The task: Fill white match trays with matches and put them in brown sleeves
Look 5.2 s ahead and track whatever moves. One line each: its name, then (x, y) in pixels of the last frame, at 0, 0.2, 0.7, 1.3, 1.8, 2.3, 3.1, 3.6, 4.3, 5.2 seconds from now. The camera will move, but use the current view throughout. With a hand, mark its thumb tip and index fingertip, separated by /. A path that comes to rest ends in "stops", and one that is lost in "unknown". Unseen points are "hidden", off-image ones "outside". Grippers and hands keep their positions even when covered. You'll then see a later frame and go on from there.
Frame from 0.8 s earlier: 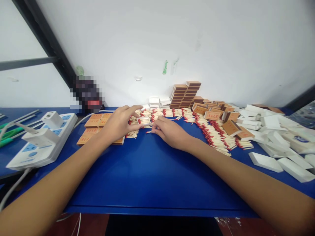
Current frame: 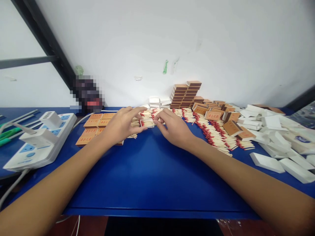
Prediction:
white match tray: (148, 123) (142, 119) (144, 119) (144, 119) (144, 119) (144, 121) (149, 124) (143, 119) (144, 120) (150, 126)
left hand: (146, 127)/(148, 110) (139, 120)/(140, 103) (140, 121)/(141, 105) (140, 122)/(141, 105) (140, 122)/(141, 105) (141, 123)/(142, 106) (147, 129)/(149, 111) (140, 121)/(141, 105) (141, 122)/(142, 105) (149, 131)/(151, 112)
right hand: (156, 121)/(155, 123) (152, 128)/(150, 128) (152, 129)/(153, 131) (157, 125)/(155, 127) (163, 125)/(158, 128) (160, 130)/(160, 133) (158, 121)/(157, 123) (150, 128)/(146, 128) (152, 130)/(152, 132) (157, 123)/(155, 124)

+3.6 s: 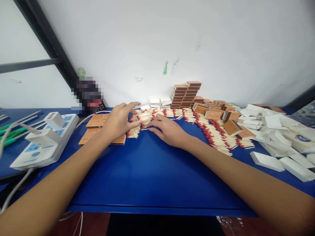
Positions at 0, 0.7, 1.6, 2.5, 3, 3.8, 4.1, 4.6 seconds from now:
white match tray: (144, 119) (145, 120) (151, 126) (146, 119) (145, 118) (151, 129) (154, 133) (154, 133)
left hand: (141, 121)/(142, 105) (142, 122)/(143, 106) (150, 131)/(151, 112) (142, 121)/(143, 105) (141, 122)/(142, 105) (150, 133)/(153, 117) (151, 137)/(154, 121) (151, 138)/(155, 122)
right hand: (151, 128)/(147, 128) (153, 130)/(153, 131) (158, 123)/(156, 124) (153, 127)/(153, 129) (155, 127)/(156, 129) stops

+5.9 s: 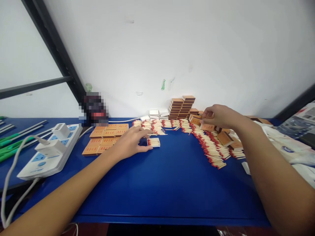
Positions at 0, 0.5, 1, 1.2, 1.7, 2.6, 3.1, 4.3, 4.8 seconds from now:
brown matchbox sleeve: (208, 127) (205, 126) (201, 121) (179, 140) (175, 144) (166, 139) (166, 136) (160, 136) (153, 139)
left hand: (151, 147)/(153, 134) (150, 146)/(152, 133) (150, 144)/(152, 131) (150, 143)/(151, 128) (150, 144)/(152, 129) (151, 145)/(153, 129) (153, 142)/(150, 125) (155, 144)/(154, 129) (158, 149)/(155, 130)
right hand: (203, 122)/(206, 121) (210, 131)/(207, 124) (197, 128)/(202, 125) (182, 145)/(186, 138) (179, 148)/(180, 140) (167, 146)/(168, 140) (166, 143)/(168, 136) (161, 144)/(160, 133) (153, 139)/(143, 134)

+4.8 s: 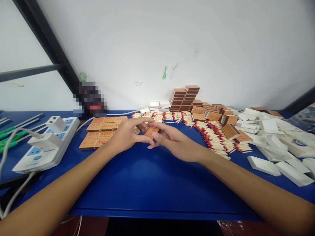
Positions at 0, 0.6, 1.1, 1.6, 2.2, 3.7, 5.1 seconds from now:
brown matchbox sleeve: (152, 132) (111, 121) (91, 134) stops
white match tray: (165, 104) (165, 104) (165, 104) (165, 104) (165, 104) (167, 144) (163, 139)
left hand: (157, 143)/(154, 123) (108, 127)/(109, 116) (91, 136)/(90, 127) (121, 119)/(117, 120) (152, 126)/(150, 129) (161, 150)/(159, 145) (157, 144)/(155, 140)
right hand: (151, 132)/(141, 127) (163, 122)/(160, 115) (163, 123)/(160, 117) (167, 121)/(167, 125) (168, 105)/(167, 106) (169, 126)/(168, 126) (171, 136)/(173, 139)

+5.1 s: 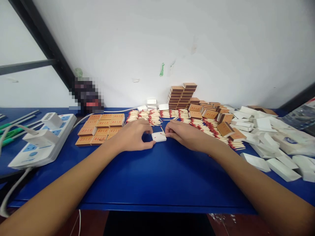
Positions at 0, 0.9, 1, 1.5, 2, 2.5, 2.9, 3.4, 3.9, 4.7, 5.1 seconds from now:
small bunch of matches: hidden hidden hidden (173, 130) (172, 129) (175, 136) (175, 136) (172, 136) (160, 140) stops
right hand: (167, 134)/(169, 137) (163, 135)/(166, 138) (161, 135)/(165, 137) (178, 129)/(180, 131) (170, 123)/(170, 128) (173, 127)/(176, 129) (175, 134)/(176, 135) (174, 135)/(177, 137) (162, 137)/(164, 139) (166, 138)/(169, 143) (162, 133)/(164, 137)

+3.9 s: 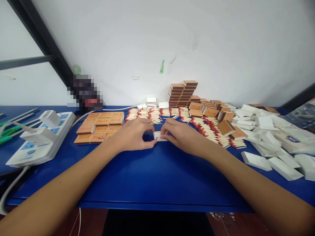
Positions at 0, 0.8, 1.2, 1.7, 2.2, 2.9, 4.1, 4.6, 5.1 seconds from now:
right hand: (162, 135)/(164, 137) (166, 136)/(169, 141) (161, 131)/(164, 135) (169, 120)/(169, 122) (178, 122)/(181, 125) (172, 118)/(172, 121) (173, 121)/(174, 124) (162, 131)/(162, 134) (163, 135)/(166, 139)

